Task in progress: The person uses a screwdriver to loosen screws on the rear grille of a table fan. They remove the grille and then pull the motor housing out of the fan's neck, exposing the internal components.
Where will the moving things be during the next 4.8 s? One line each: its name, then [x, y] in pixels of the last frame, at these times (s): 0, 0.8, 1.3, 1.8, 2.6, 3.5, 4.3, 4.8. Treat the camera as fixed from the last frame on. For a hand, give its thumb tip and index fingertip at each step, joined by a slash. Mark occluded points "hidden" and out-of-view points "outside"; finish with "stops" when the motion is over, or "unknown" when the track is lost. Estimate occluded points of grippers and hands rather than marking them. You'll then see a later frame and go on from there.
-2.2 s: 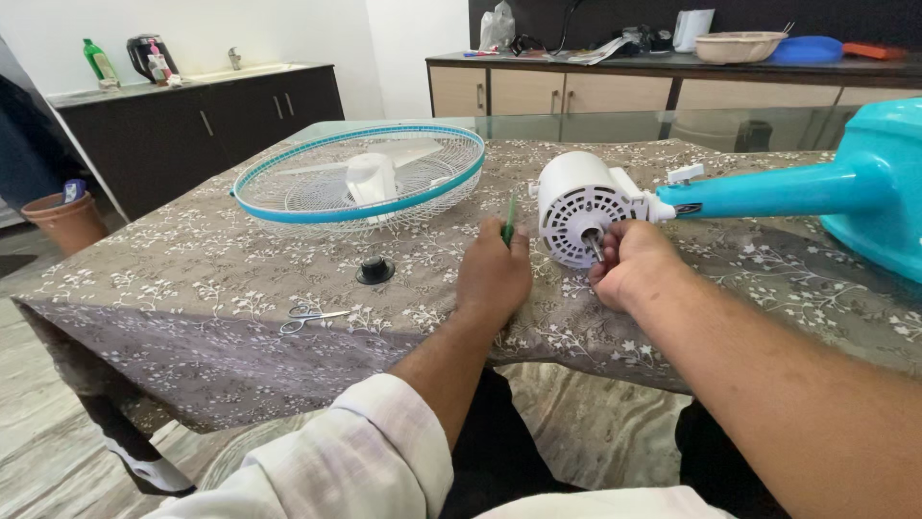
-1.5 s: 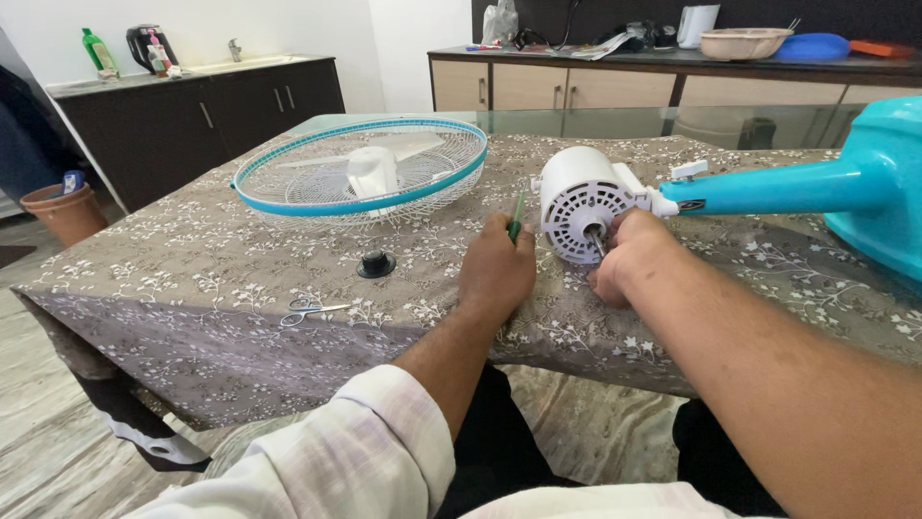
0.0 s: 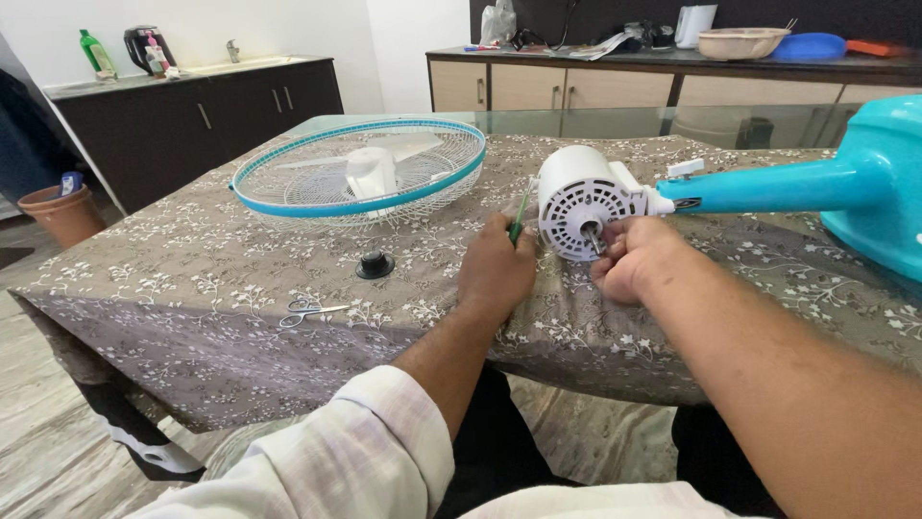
green-handled screwdriver: [517, 223] [518, 224] [517, 226] [517, 223] [519, 226] [521, 224] [591, 227] [615, 243]
left hand: [527, 231]/[514, 232] [528, 234]/[514, 237] [527, 234]/[511, 235] [527, 234]/[514, 236] [529, 234]/[511, 233] [530, 233]/[512, 228] [600, 242]/[592, 234] [624, 258]/[607, 260]
right hand: [614, 227]/[622, 231] [619, 225]/[609, 224] [615, 214]/[605, 216] [617, 216]/[612, 220] [610, 219]/[617, 226] [608, 222]/[614, 224] [632, 252]/[640, 264] [632, 261]/[623, 265]

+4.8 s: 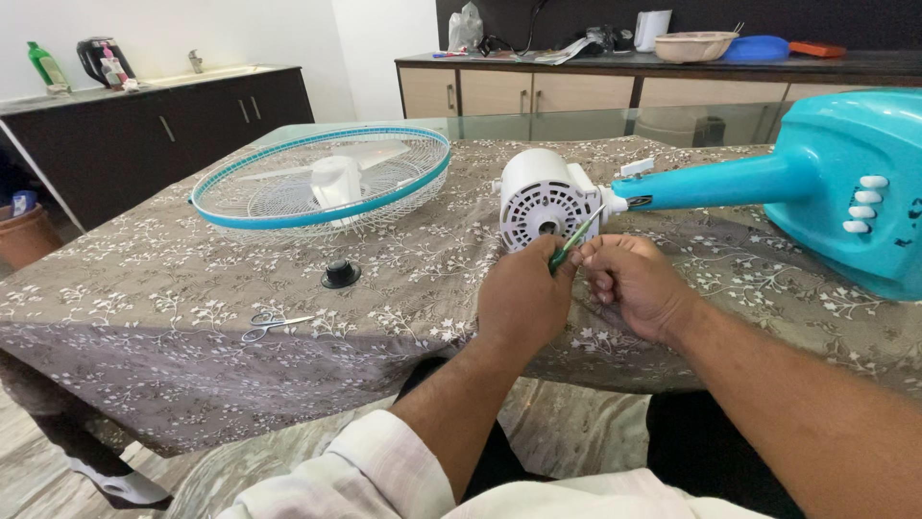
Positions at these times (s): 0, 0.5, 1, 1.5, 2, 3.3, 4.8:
green-handled screwdriver: [571, 242] [582, 256] [626, 264] [651, 252] [643, 256] [628, 259] [583, 228]
left hand: [579, 256]/[564, 259] [564, 281]/[553, 281] [413, 245]/[408, 244] [409, 238]/[399, 231] [555, 230]/[566, 249] [574, 246]/[532, 178] [560, 237]/[506, 184]
right hand: [590, 259]/[582, 263] [607, 224]/[597, 243] [620, 217]/[620, 244] [657, 211]/[648, 239] [658, 211]/[643, 242] [616, 236]/[599, 230] [581, 238]/[584, 221]

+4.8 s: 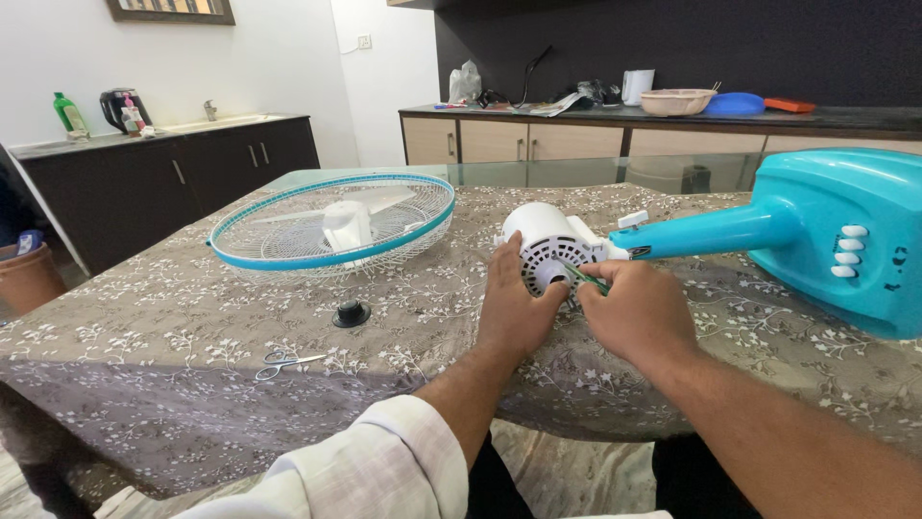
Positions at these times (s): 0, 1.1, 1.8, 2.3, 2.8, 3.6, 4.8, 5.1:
green-handled screwdriver: [583, 277] [576, 274] [567, 273] [570, 272] [583, 294] [566, 274] stops
left hand: [561, 284]/[510, 234] [564, 288]/[513, 237] [563, 288]/[514, 239] [552, 267]/[542, 280] [566, 261]/[552, 278] [559, 279]/[566, 301] [554, 267]/[556, 297] [559, 262]/[565, 289]
right hand: [582, 286]/[584, 271] [583, 283]/[586, 271] [573, 283]/[581, 283] [574, 279]/[582, 276] [576, 281]/[577, 290] [575, 278]/[572, 287] [575, 294]/[570, 280] [580, 280]/[573, 279]

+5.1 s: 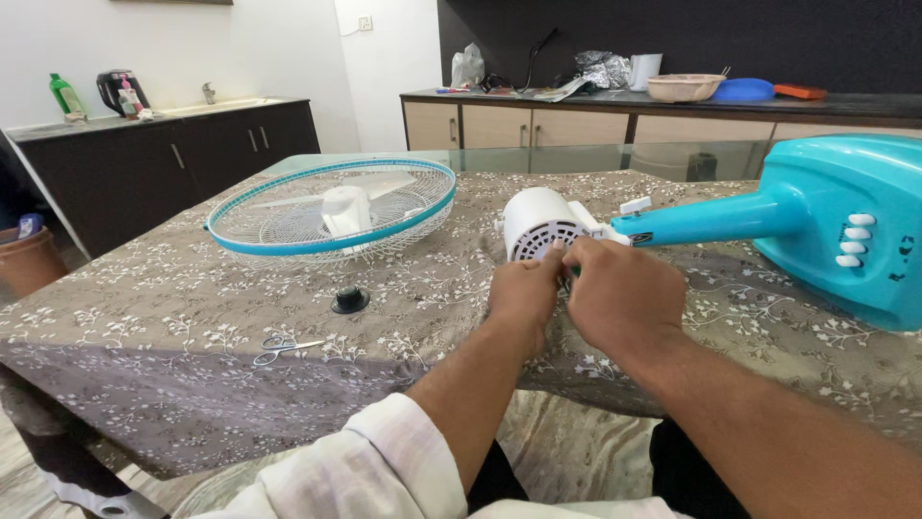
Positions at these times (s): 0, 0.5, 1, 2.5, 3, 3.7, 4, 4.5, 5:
green-handled screwdriver: [565, 259] [584, 274] [571, 266] [563, 263] [576, 277] [577, 279] [573, 282] [568, 273] [563, 264]
right hand: [581, 264]/[574, 263] [600, 249]/[585, 265] [571, 258]/[574, 268] [567, 272]/[568, 271] [590, 261]/[569, 285] [567, 273]/[568, 277] [566, 272]/[568, 279] [587, 271]/[565, 278] [568, 248]/[566, 262]

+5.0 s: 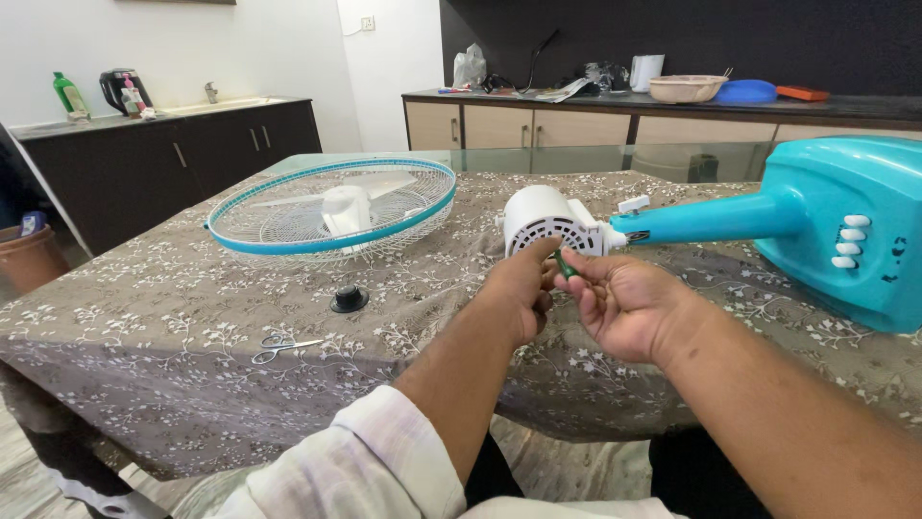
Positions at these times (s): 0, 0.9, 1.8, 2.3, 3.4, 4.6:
right hand: [570, 249]/[567, 263] [576, 256]/[568, 260] [579, 251]/[564, 258] [570, 263]/[567, 266] [573, 277]/[552, 278] [573, 252]/[559, 254]

